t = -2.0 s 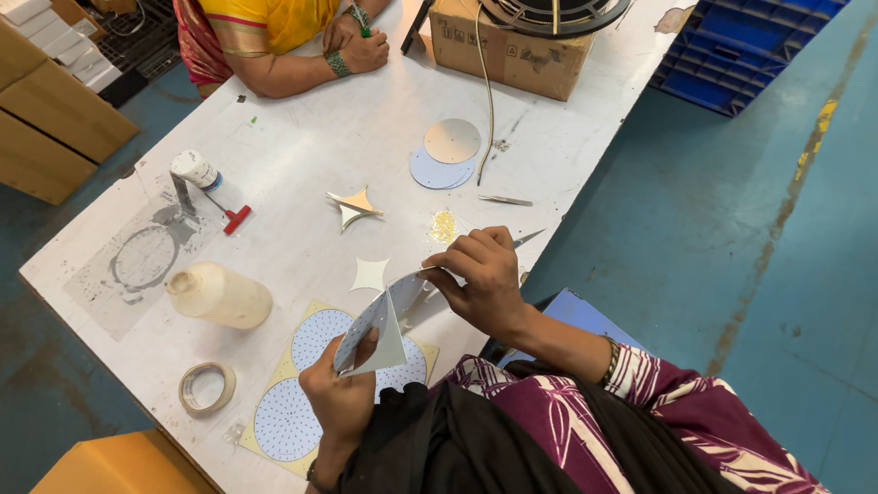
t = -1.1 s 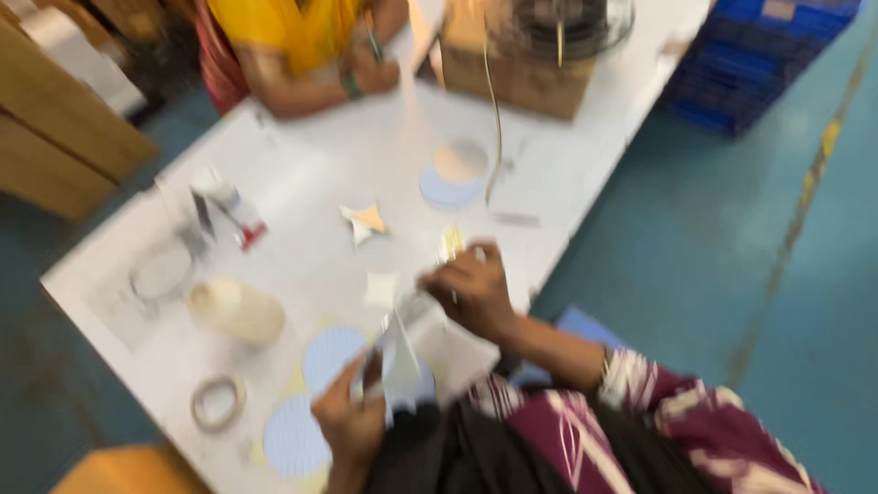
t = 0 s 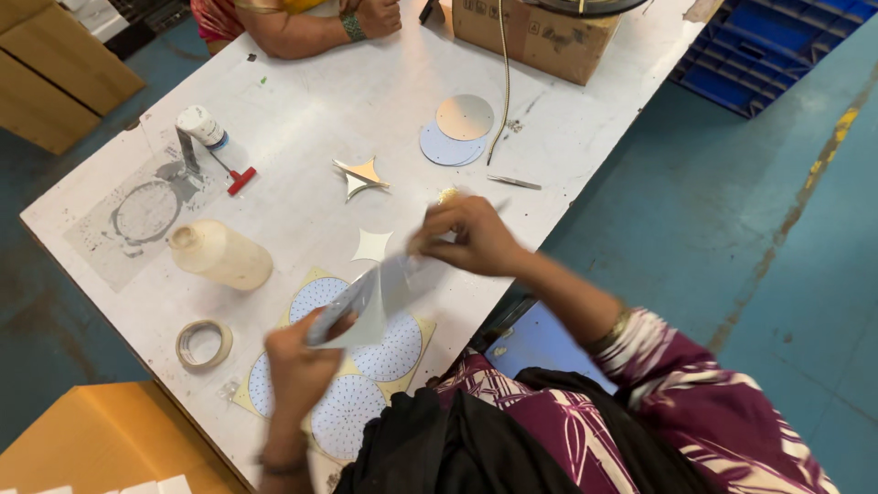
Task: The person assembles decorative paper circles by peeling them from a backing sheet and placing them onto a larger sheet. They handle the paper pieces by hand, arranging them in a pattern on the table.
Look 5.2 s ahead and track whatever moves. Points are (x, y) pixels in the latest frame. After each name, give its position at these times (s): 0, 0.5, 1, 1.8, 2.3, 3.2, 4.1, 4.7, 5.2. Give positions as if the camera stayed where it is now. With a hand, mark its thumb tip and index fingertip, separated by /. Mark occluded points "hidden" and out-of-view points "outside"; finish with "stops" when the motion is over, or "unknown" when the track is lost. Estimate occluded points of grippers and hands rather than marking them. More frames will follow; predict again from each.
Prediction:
pale green backing panel with circular cutouts: (381, 292) (390, 307) (355, 336) (434, 332) (440, 346) (412, 322) (379, 236) (278, 164) (274, 240)
light blue dotted disc: hidden hidden (372, 284) (413, 273) (469, 285) (481, 176) (474, 136) stops
light blue dotted disc: hidden hidden hidden hidden hidden hidden hidden (384, 183) (359, 286)
light blue dotted disc: hidden hidden hidden hidden hidden hidden hidden (168, 142) (154, 188)
left hand: (344, 331)/(345, 301) (332, 317)/(326, 300) (340, 321)/(333, 306) (375, 319)/(352, 304) (398, 346)/(359, 335) (336, 343)/(311, 349) (286, 262)/(286, 283) (330, 325)/(344, 265) (329, 349)/(326, 329)
right hand: (418, 264)/(411, 257) (411, 252)/(406, 238) (448, 295)/(438, 240) (419, 236)/(401, 236) (494, 266)/(469, 243) (503, 177)/(508, 180) (496, 147)/(476, 131) (455, 181)/(426, 167) (409, 219)/(389, 206)

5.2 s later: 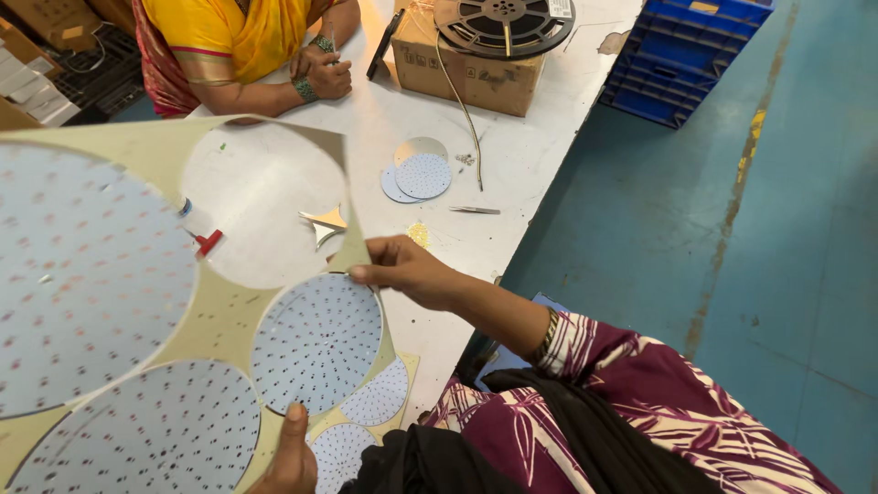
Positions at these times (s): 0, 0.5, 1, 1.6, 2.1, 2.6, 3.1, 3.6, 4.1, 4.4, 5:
pale green backing panel with circular cutouts: (219, 309) (229, 292) (249, 294) (216, 274) (201, 319) (292, 265) (334, 248) (450, 201) (501, 217) (418, 236) (338, 308)
light blue dotted disc: (318, 343) (319, 346) (313, 351) (290, 336) (262, 372) (358, 330) (370, 323) (482, 286) (552, 283) (474, 296) (408, 353)
light blue dotted disc: (75, 274) (99, 220) (130, 203) (117, 194) (111, 248) (210, 166) (335, 181) (442, 132) (473, 134) (376, 162) (292, 232)
left hand: (294, 416)/(287, 395) (294, 385)/(256, 363) (291, 395)/(260, 374) (257, 377)/(226, 364) (216, 382)/(214, 361) (244, 364)/(233, 343) (286, 313)/(269, 292) (519, 226)/(514, 209) (490, 241)/(477, 224) (421, 240)/(400, 229) (340, 322)/(313, 327)
right hand: (361, 268)/(341, 257) (377, 281)/(363, 292) (364, 291)/(362, 295) (341, 290)/(347, 284) (365, 335)/(344, 317) (403, 306)/(389, 302) (390, 301)/(374, 303) (504, 289)/(493, 276) (577, 299)/(575, 281) (503, 305)/(498, 287) (429, 337)/(422, 327)

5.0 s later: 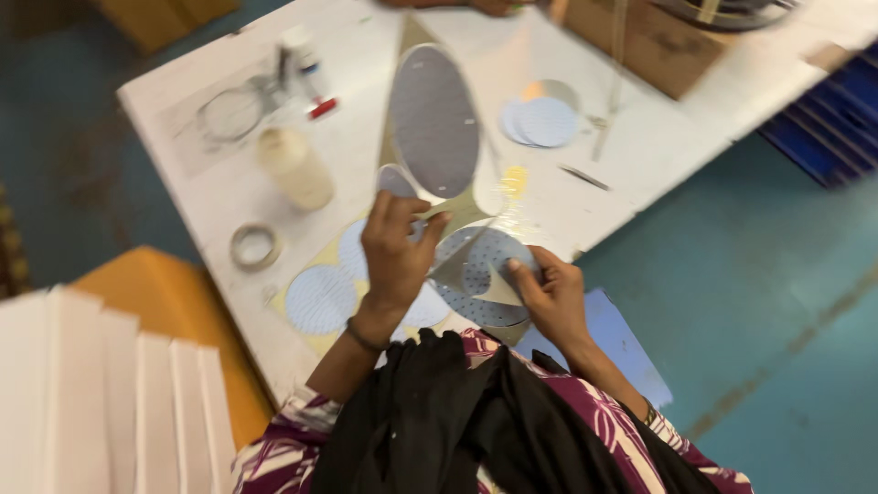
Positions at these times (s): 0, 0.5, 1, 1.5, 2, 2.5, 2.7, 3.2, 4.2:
pale green backing panel with circular cutouts: (446, 206) (393, 216) (397, 192) (315, 187) (335, 195) (306, 188) (286, 200) (295, 258) (295, 237)
light blue dotted disc: (487, 272) (456, 278) (477, 234) (477, 197) (452, 239) (493, 207) (545, 243) (473, 265) (542, 133)
light blue dotted disc: (434, 119) (329, 138) (345, 119) (264, 155) (279, 165) (295, 167) (293, 186) (287, 234) (286, 190)
left hand: (447, 216)/(424, 211) (391, 214)/(382, 212) (392, 199)/(383, 193) (376, 194)/(376, 179) (347, 176)/(350, 168) (318, 180)/(319, 176) (300, 187)/(300, 184) (276, 223)/(272, 221) (314, 255)/(302, 257)
right hand: (512, 265)/(508, 255) (494, 262)/(481, 247) (503, 230)/(494, 222) (512, 190)/(501, 188) (467, 254)/(468, 234) (514, 233)/(526, 206) (544, 257)/(538, 243) (505, 273)/(499, 276) (539, 161)/(549, 161)

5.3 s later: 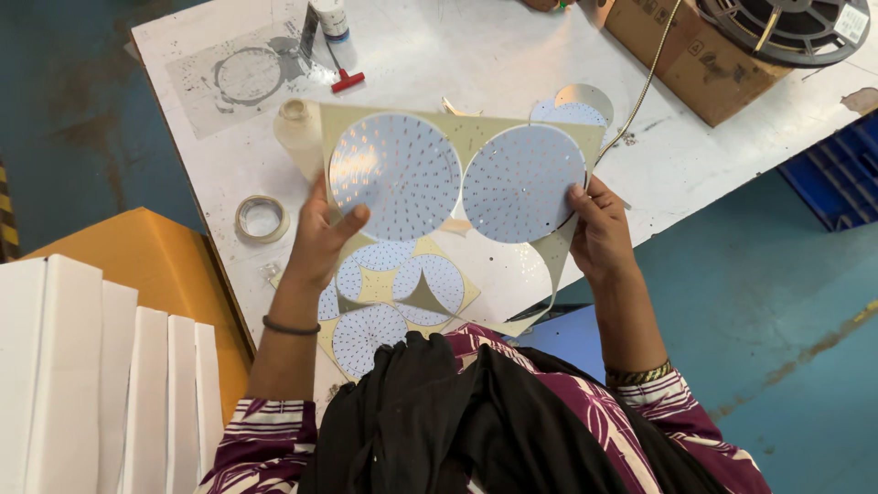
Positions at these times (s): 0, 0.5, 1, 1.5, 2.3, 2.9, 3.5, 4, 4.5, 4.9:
pale green backing panel with circular cutouts: (460, 206) (446, 210) (439, 191) (484, 198) (299, 209) (407, 187) (444, 214) (434, 184) (432, 144) (389, 212)
light blue dotted disc: (524, 182) (525, 152) (475, 115) (547, 141) (305, 124) (443, 112) (495, 171) (515, 184) (495, 183) (486, 237)
pale green star-shaped scrap: (460, 226) (454, 213) (449, 201) (498, 208) (450, 196) (434, 205) hidden hidden hidden hidden
left hand: (372, 209)/(348, 164) (359, 216)/(362, 195) (364, 209)/(352, 187) (406, 220)/(414, 219) (245, 267)/(221, 247) (338, 228)/(340, 213) (362, 245)/(359, 227) (286, 215)/(212, 165) (395, 224)/(434, 209) (435, 239)/(455, 225)
right hand: (575, 185)/(560, 171) (517, 204)/(508, 187) (477, 232)/(473, 220) (480, 204)/(479, 198) (465, 207)/(467, 206) (508, 190)/(495, 163) (563, 152)/(561, 123) (578, 164)/(574, 157) (552, 191)/(542, 184) (562, 227)/(547, 218)

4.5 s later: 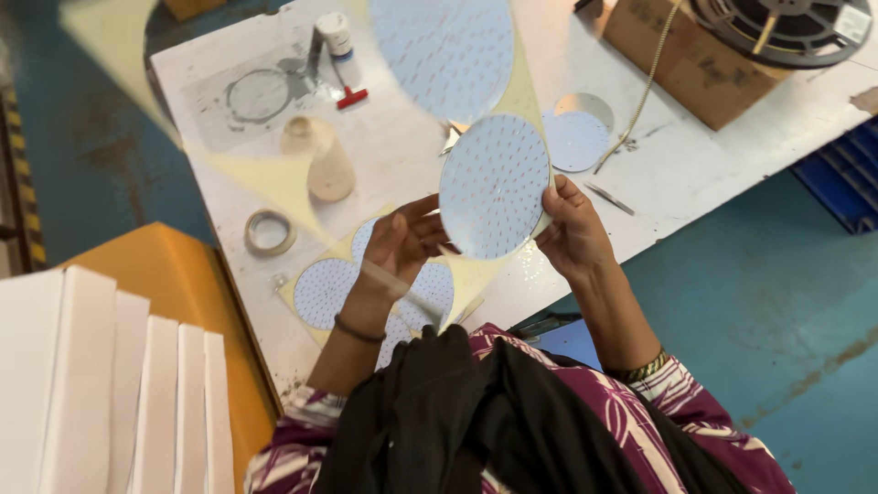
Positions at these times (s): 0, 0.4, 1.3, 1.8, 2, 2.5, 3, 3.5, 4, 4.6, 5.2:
pale green backing panel with circular cutouts: (432, 151) (393, 216) (379, 215) (414, 231) (406, 182) (391, 200) (406, 200) (367, 211) (419, 216) (387, 199) (415, 219)
light blue dotted disc: (494, 185) (487, 237) (463, 217) (478, 211) (460, 213) (450, 215) (460, 210) (451, 181) (470, 194) (454, 181) (461, 203)
left hand: (399, 228)/(436, 213) (437, 240)/(457, 227) (435, 235)/(437, 229) (434, 238)/(430, 234) (423, 225)/(425, 220) (418, 233)/(416, 229) (421, 220)/(424, 201) (419, 209)/(427, 199) (422, 197)/(441, 193) (420, 205)/(426, 198) (438, 220)/(433, 218)
right hand: (550, 191)/(540, 184) (561, 224)/(546, 217) (543, 213)/(550, 213) (546, 191)/(555, 191) (543, 209)/(544, 207) (538, 205)/(541, 202) (560, 192)/(540, 186) (498, 237)/(489, 244) (488, 257)/(486, 264) (488, 264)/(488, 269) (615, 186)/(589, 184)

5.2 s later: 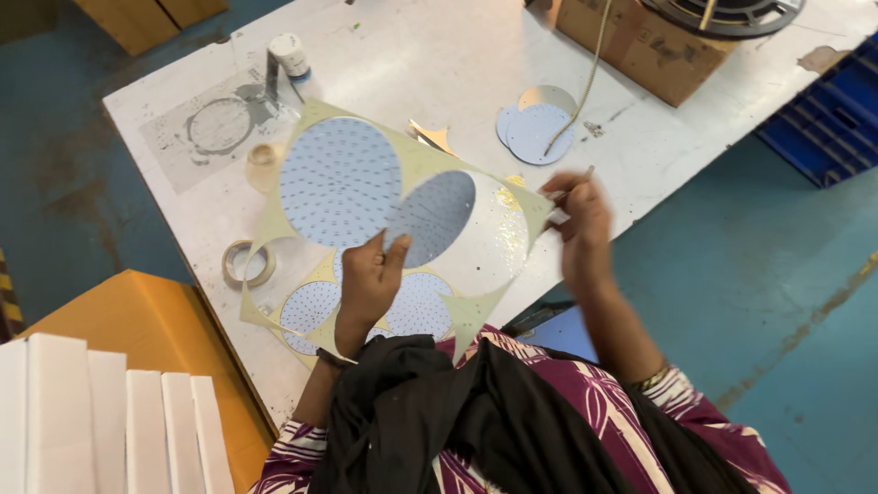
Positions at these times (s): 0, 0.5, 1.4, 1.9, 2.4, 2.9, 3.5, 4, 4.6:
pale green backing panel with circular cutouts: (384, 240) (415, 223) (399, 202) (487, 153) (515, 138) (571, 108) (584, 196) (494, 165) (483, 187)
light blue dotted disc: (431, 218) (489, 247) (455, 266) (484, 195) (525, 221) (495, 168) (524, 83) stops
left hand: (408, 238)/(404, 236) (450, 248)/(459, 247) (430, 214)/(438, 221) (472, 174)/(463, 175) (516, 190)/(498, 208) (468, 156)/(466, 175) (469, 70)/(489, 79) (498, 196)/(494, 174) (493, 243)/(492, 234)
right hand: (574, 187)/(551, 187) (484, 176)/(470, 171) (497, 227)/(502, 228) (543, 191)/(530, 191) (594, 199)/(583, 192) (630, 191)/(621, 183) (653, 260)/(645, 248) (548, 233)/(541, 228) (561, 223)/(554, 219)

